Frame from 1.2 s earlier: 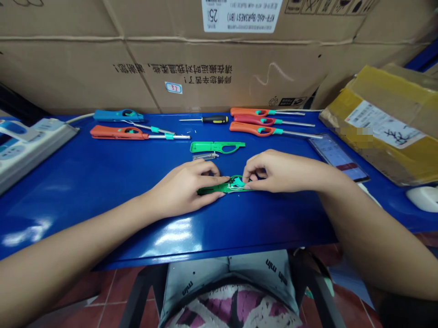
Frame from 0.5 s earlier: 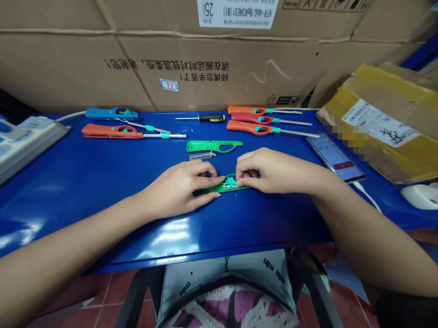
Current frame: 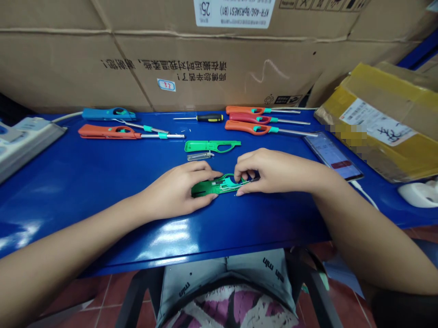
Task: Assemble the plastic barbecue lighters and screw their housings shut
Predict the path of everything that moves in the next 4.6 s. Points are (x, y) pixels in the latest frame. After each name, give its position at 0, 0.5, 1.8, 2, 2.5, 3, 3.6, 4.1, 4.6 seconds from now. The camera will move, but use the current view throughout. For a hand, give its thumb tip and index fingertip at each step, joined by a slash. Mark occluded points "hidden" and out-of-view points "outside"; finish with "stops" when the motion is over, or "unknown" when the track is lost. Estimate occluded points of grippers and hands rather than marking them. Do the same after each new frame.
left hand: (215, 194)/(225, 178) (217, 191)/(219, 177) (218, 188)/(222, 181) (218, 188)/(221, 182) (217, 189)/(220, 181) (217, 193)/(223, 185) (217, 190)/(221, 183) (217, 189)/(218, 175) (207, 182)/(217, 172)
right hand: (239, 193)/(241, 187) (239, 187)/(236, 189) (236, 188)/(234, 190) (230, 188)/(229, 184) (226, 189)/(220, 182) (226, 194)/(222, 185) (226, 191)/(222, 183) (215, 186)/(220, 181) (213, 189)/(219, 183)

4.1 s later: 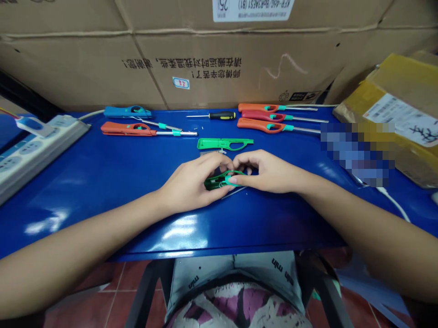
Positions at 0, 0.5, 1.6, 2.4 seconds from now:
left hand: (230, 186)/(231, 172) (219, 179)/(230, 169) (217, 174)/(230, 169) (225, 177)/(230, 166)
right hand: (228, 183)/(232, 178) (226, 186)/(231, 181) (219, 184)/(232, 183) (235, 187)/(239, 186)

